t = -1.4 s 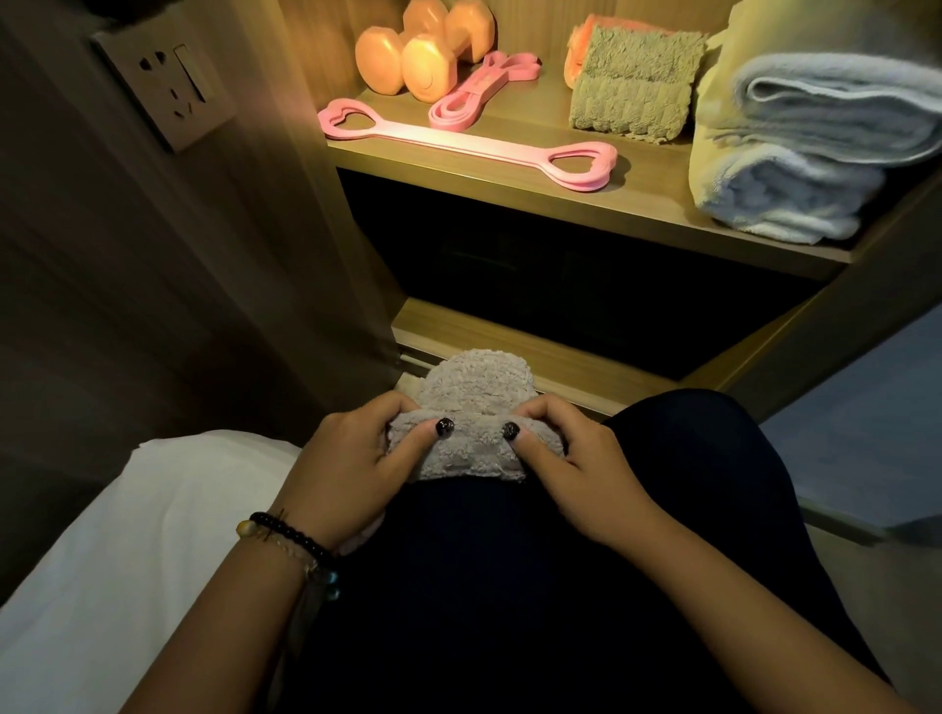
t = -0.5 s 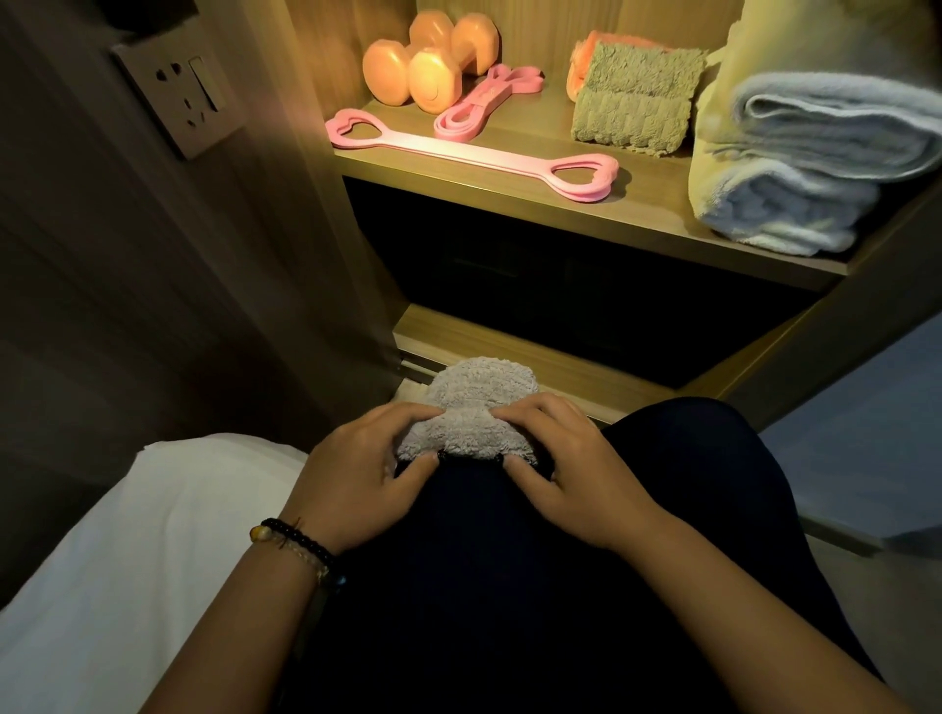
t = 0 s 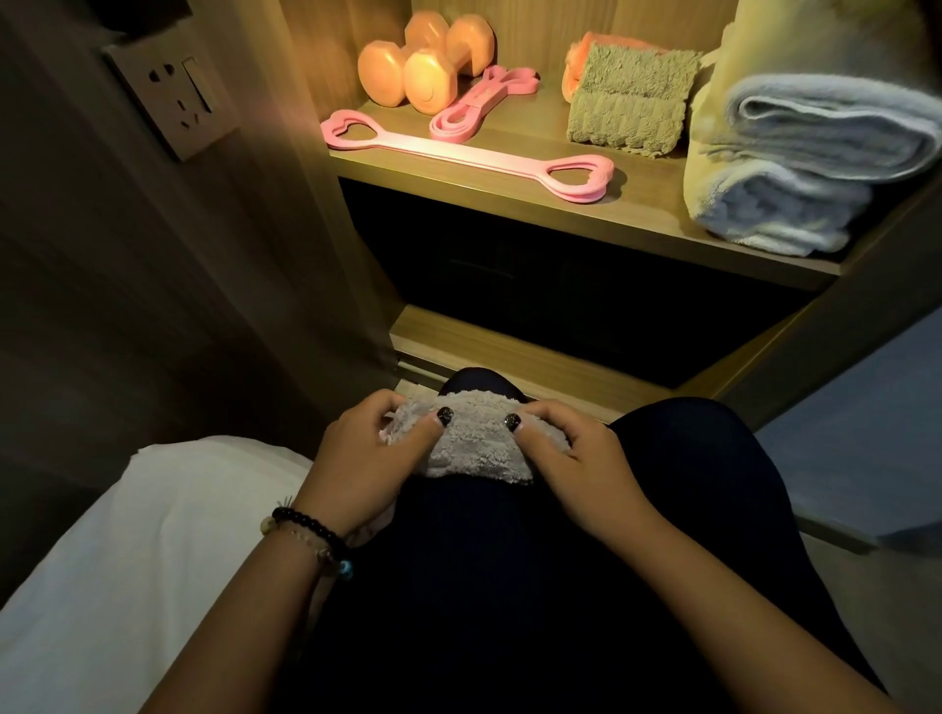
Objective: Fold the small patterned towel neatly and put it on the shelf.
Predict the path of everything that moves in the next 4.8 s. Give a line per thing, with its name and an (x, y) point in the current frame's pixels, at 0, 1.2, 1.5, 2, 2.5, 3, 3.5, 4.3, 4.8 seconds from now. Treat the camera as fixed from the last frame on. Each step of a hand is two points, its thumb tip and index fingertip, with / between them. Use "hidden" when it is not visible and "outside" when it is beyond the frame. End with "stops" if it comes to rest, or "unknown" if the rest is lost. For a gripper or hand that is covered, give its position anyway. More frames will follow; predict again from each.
small gray fluffy towel: (475, 437) (510, 337) (558, 252) (581, 141) (608, 136) (604, 140) (601, 138) (612, 131) (612, 131)
small pink dotted towel: (374, 524) (451, 433) (516, 350) (512, 221) (538, 193) (535, 202) (534, 208) (626, 104) (649, 98)
left hand: (440, 415)/(430, 426) (525, 333)/(516, 333) (561, 251)/(527, 262) (553, 130)/(544, 134) (602, 114)/(575, 127) (591, 120)/(566, 131) (580, 137)/(555, 137) outside/(617, 18) (596, 35)/(613, 72)
right hand: (514, 423)/(503, 425) (542, 356)/(529, 328) (607, 260)/(582, 273) (617, 155)/(628, 118) (652, 137)/(645, 133) (626, 138)/(617, 119) (626, 180)/(612, 135) (663, 101)/(673, 65) outside

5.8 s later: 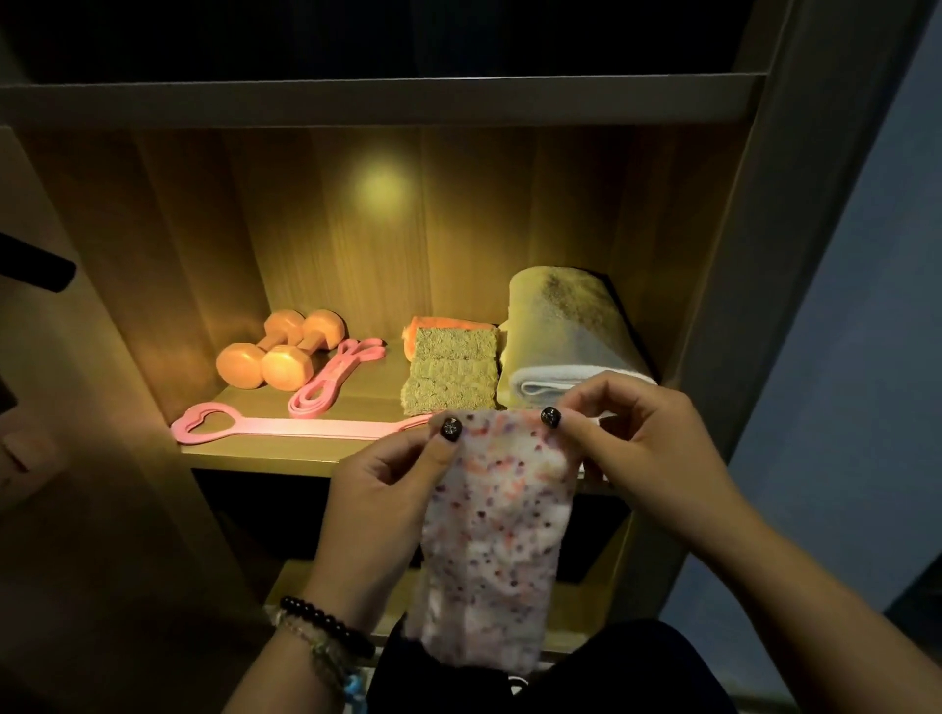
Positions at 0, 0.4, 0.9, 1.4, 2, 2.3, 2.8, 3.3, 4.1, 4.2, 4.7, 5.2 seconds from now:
small pink dotted towel: (493, 530) (473, 562) (446, 567) (446, 525) (425, 570) (449, 568) (476, 539) (452, 545) (499, 612) (513, 622) (522, 626) (445, 610)
left hand: (457, 437)/(475, 428) (446, 445)/(489, 446) (474, 481)/(476, 456) (345, 418)/(362, 413) (402, 437)/(341, 370) (418, 494)/(412, 487) (372, 518)/(367, 517) (406, 473)/(395, 458) (467, 491)/(474, 466) (474, 497)/(493, 483) (512, 573)/(524, 482) (439, 501)/(436, 432)
right hand: (556, 417)/(555, 420) (491, 433)/(482, 441) (489, 463)/(471, 465) (553, 425)/(542, 428) (443, 434)/(434, 447) (476, 447)/(441, 435) (548, 395)/(544, 424) (520, 461)/(479, 474) (477, 517)/(491, 439) (482, 527)/(504, 434) (483, 518)/(526, 441) (500, 520)/(519, 490)

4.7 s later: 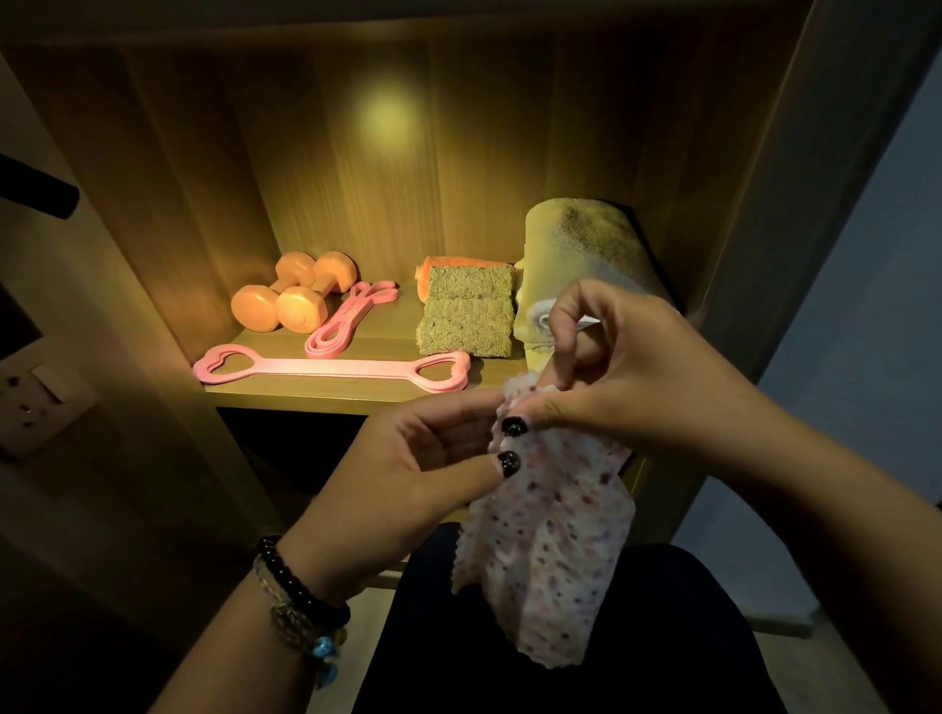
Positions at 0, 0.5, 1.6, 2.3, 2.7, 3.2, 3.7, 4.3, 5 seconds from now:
small pink dotted towel: (548, 527) (470, 518) (482, 488) (491, 422) (446, 420) (442, 571) (446, 591) stops
left hand: (537, 480)/(549, 393) (462, 417)/(458, 349) (442, 419)/(468, 398) (431, 369)/(438, 359) (397, 364)/(384, 329) (395, 621)/(400, 615) (399, 637)/(400, 641) (406, 648)/(422, 627) (402, 620)/(394, 616)
right hand: (508, 427)/(551, 355) (523, 436)/(541, 409) (525, 404)/(517, 400) (528, 363)/(546, 370) (483, 347)/(482, 321) (496, 604)/(483, 587) (493, 630)/(481, 633) (464, 649)/(456, 628) (483, 624)/(474, 617)

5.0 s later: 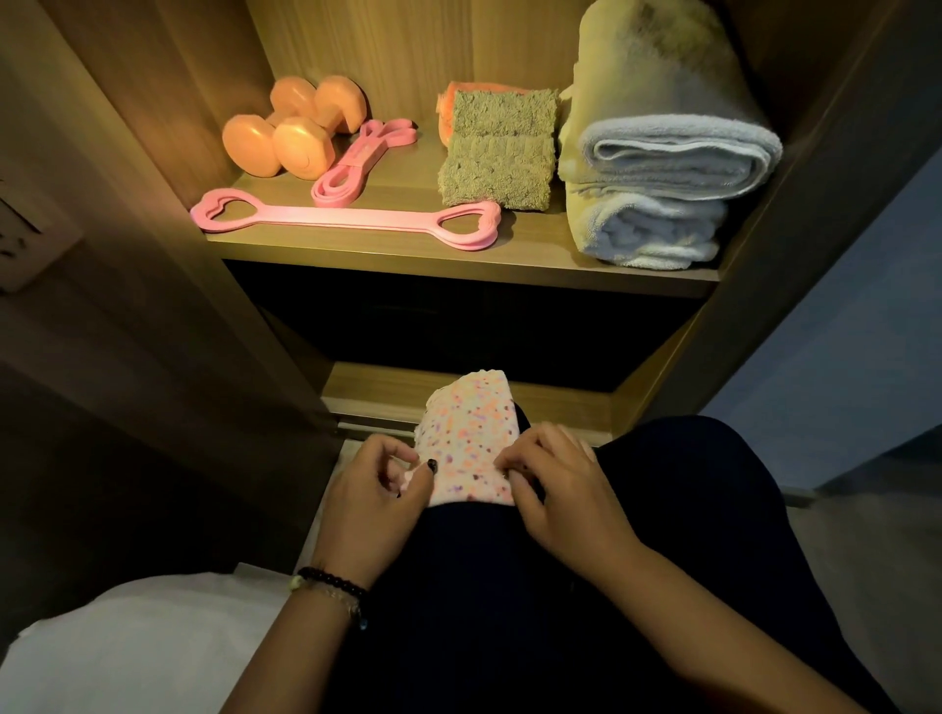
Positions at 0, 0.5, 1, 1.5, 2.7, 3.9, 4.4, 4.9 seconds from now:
small pink dotted towel: (468, 443) (466, 438) (465, 449) (464, 441) (467, 469) (427, 434) (459, 289) (469, 134)
left hand: (427, 468)/(418, 463) (443, 494)/(450, 470) (436, 471)/(420, 457) (431, 495)/(450, 464) (436, 472)/(435, 465) (424, 429)/(425, 398) (422, 283)/(425, 270) (450, 118)/(441, 120)
right hand: (508, 475)/(499, 468) (497, 479)/(483, 472) (498, 469)/(496, 465) (497, 491)/(481, 471) (497, 476)/(482, 466) (473, 435)/(453, 427) (502, 280)/(494, 284) (502, 124)/(494, 131)

